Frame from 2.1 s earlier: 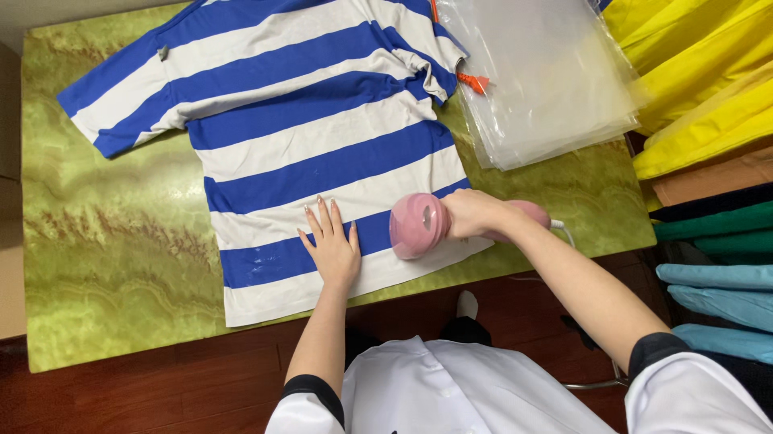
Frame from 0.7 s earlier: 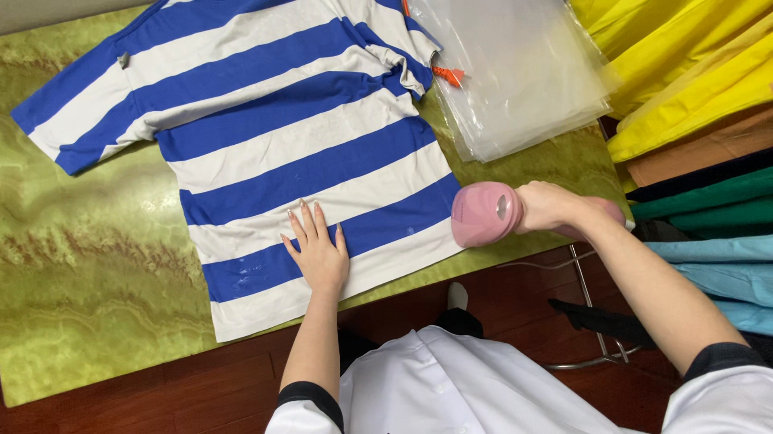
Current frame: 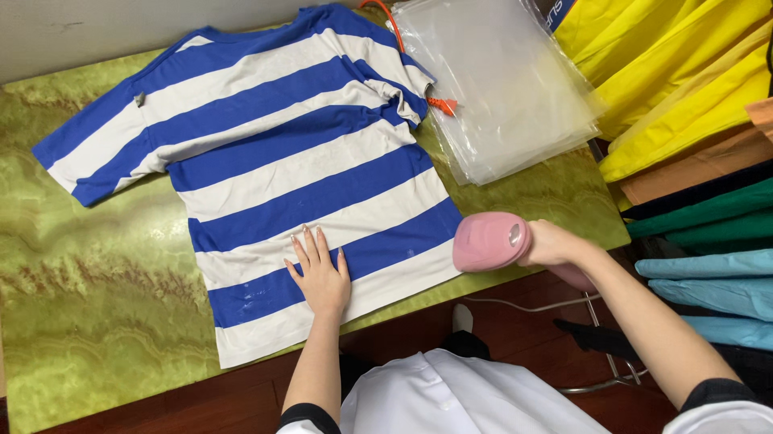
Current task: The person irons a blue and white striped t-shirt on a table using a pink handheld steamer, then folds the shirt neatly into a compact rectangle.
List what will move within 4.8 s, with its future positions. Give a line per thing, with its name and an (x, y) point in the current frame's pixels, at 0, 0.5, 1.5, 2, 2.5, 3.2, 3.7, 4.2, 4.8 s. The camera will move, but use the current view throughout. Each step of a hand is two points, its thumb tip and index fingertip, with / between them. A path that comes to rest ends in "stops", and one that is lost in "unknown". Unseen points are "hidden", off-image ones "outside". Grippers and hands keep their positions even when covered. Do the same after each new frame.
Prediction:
blue and white striped t-shirt: (296, 175) (296, 175) (296, 175) (296, 175) (296, 175) (309, 165) (301, 148) (298, 175) (272, 200)
pink handheld steamer: (525, 247) (501, 196) (512, 151) (520, 149) (521, 141) stops
left hand: (340, 251)/(319, 229) (347, 246)/(323, 226) (399, 182)/(385, 158) (322, 197)/(306, 170) (229, 101)/(220, 91) (234, 84)/(214, 66) (257, 54)/(264, 80) (274, 135)/(275, 143) (234, 167)/(243, 173)
right hand: (517, 263)/(507, 248) (483, 203)/(498, 194) (494, 134)/(510, 120) (461, 137)/(502, 121) (322, 50)/(334, 32) (323, 31)/(333, 20) (299, 46)/(310, 39) (257, 130)/(253, 129) (191, 96)/(190, 97)

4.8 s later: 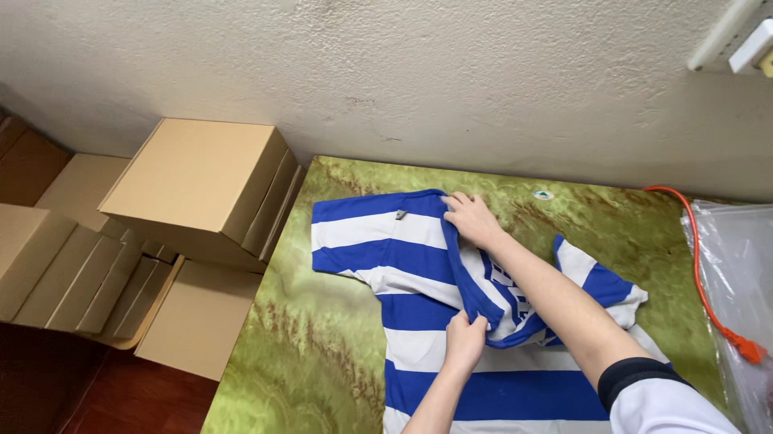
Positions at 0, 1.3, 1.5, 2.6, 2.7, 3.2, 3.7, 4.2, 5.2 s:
blue and white striped t-shirt: (489, 356) outside outside outside outside outside (461, 361) (471, 359) (475, 365)
left hand: (481, 321)/(485, 328) outside outside outside/(329, 431) (352, 404)/(334, 392) (393, 267)/(381, 268) (388, 223)/(378, 221) (518, 268)/(521, 246) unknown
right hand: (454, 222)/(450, 221) outside outside outside outside (575, 290)/(592, 298) (532, 224)/(550, 225) (658, 333)/(704, 347) (696, 359)/(708, 376)

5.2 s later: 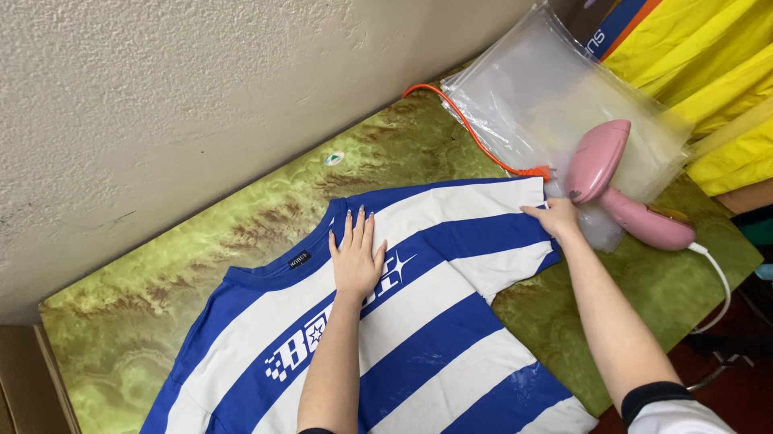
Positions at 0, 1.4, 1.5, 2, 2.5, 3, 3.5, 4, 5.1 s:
blue and white striped t-shirt: (399, 362) (394, 383) (393, 383) (389, 381) (394, 390) (375, 399) (372, 400) (377, 396) (399, 385)
right hand: (521, 210)/(533, 214) (433, 331)/(421, 309) (444, 337)/(433, 303) (494, 295)/(502, 282) (485, 276)/(487, 253) (434, 237)/(448, 231) (434, 236)/(448, 236) (435, 278)/(438, 245) (433, 225)/(442, 221)

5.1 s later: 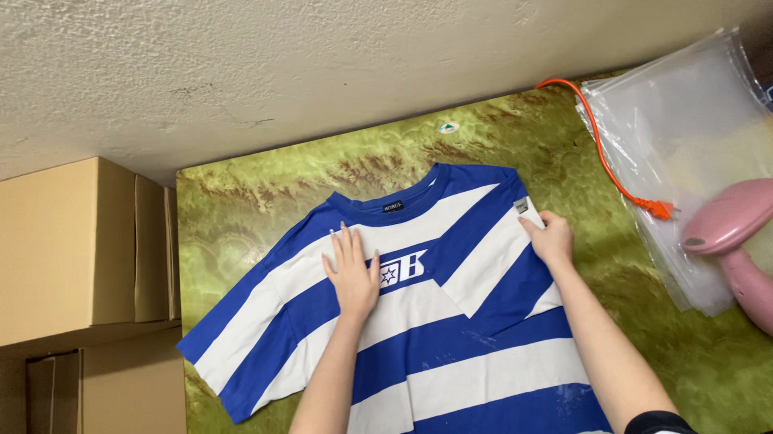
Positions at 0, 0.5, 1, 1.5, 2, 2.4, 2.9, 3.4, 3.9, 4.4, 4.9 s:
blue and white striped t-shirt: (441, 350) (474, 297) (479, 294) (477, 287) (465, 298) (461, 303) (479, 299) (486, 296) (477, 292) stops
left hand: (376, 253)/(356, 230) (341, 262)/(322, 236) (275, 286)/(242, 280) (257, 281)/(243, 284) (250, 275)/(241, 271) (243, 275)/(234, 264) (395, 207)/(389, 184) (395, 240)/(382, 214) (379, 226)/(372, 199) (373, 222)/(362, 193) (371, 210)/(335, 174)
right hand: (520, 221)/(530, 220) (562, 161)/(579, 158) (454, 186)/(472, 149) (347, 237)/(348, 208) (290, 362)/(285, 327) (282, 347)/(286, 342) (431, 297)/(427, 305) (433, 310)/(440, 325) (373, 273)/(385, 236) (405, 274)/(417, 239) (522, 182)/(528, 155)

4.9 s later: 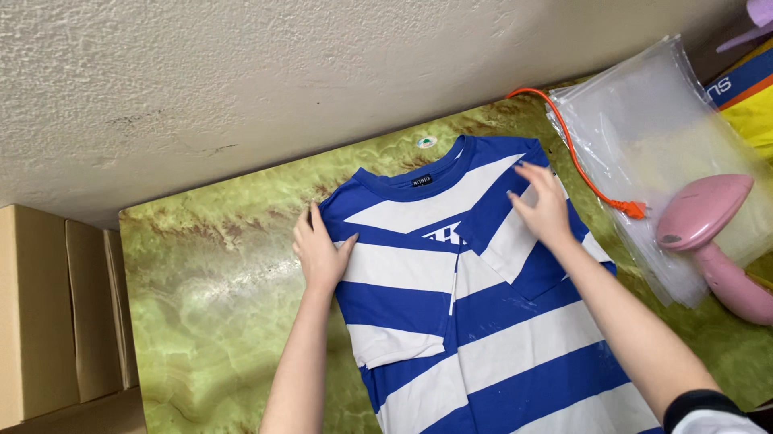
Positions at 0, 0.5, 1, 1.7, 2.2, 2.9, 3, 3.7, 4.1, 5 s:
blue and white striped t-shirt: (473, 313) (480, 310) (474, 282) (483, 291) (482, 307) (496, 324) (496, 324) (496, 324) (497, 326) (506, 338)
left hand: (356, 238)/(312, 203) (336, 239)/(326, 235) (331, 226)/(322, 237) (367, 310)/(360, 325) (369, 339)/(346, 346) outside/(389, 422) outside outside outside outside
right hand: (509, 196)/(514, 169) (531, 172)/(540, 168) (528, 163)/(550, 159) (570, 220)/(587, 228) (570, 273)/(598, 244) (578, 358)/(592, 318) (585, 372)/(596, 329) outside outside/(676, 429) outside

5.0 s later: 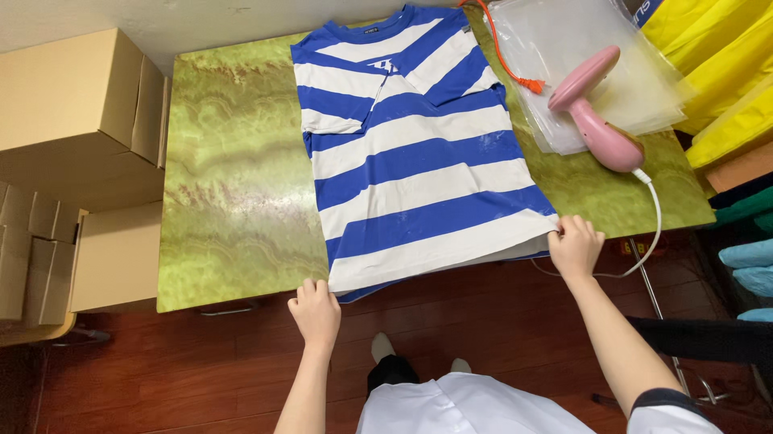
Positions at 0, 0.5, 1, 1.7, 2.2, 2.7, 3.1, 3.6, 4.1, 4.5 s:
blue and white striped t-shirt: (411, 157) (417, 165) (416, 164) (417, 166) (417, 171) (415, 172) (419, 172) (415, 131) (400, 108) (399, 107)
left hand: (327, 296)/(325, 292) (337, 309)/(336, 313) (349, 307)/(336, 315) (329, 290)/(333, 297) (319, 290)/(327, 301) (343, 291)/(338, 311) (319, 256)/(319, 274) (278, 124)/(280, 132) (278, 56)/(282, 54) (353, 46)/(348, 38)
right hand: (557, 232)/(559, 232) (568, 248)/(568, 251) (545, 256)/(557, 250) (563, 224)/(566, 227) (571, 229)/(575, 233) (556, 259)/(563, 269) (587, 208)/(584, 214) (556, 55)/(553, 63) outside/(493, 4) (400, 32)/(404, 14)

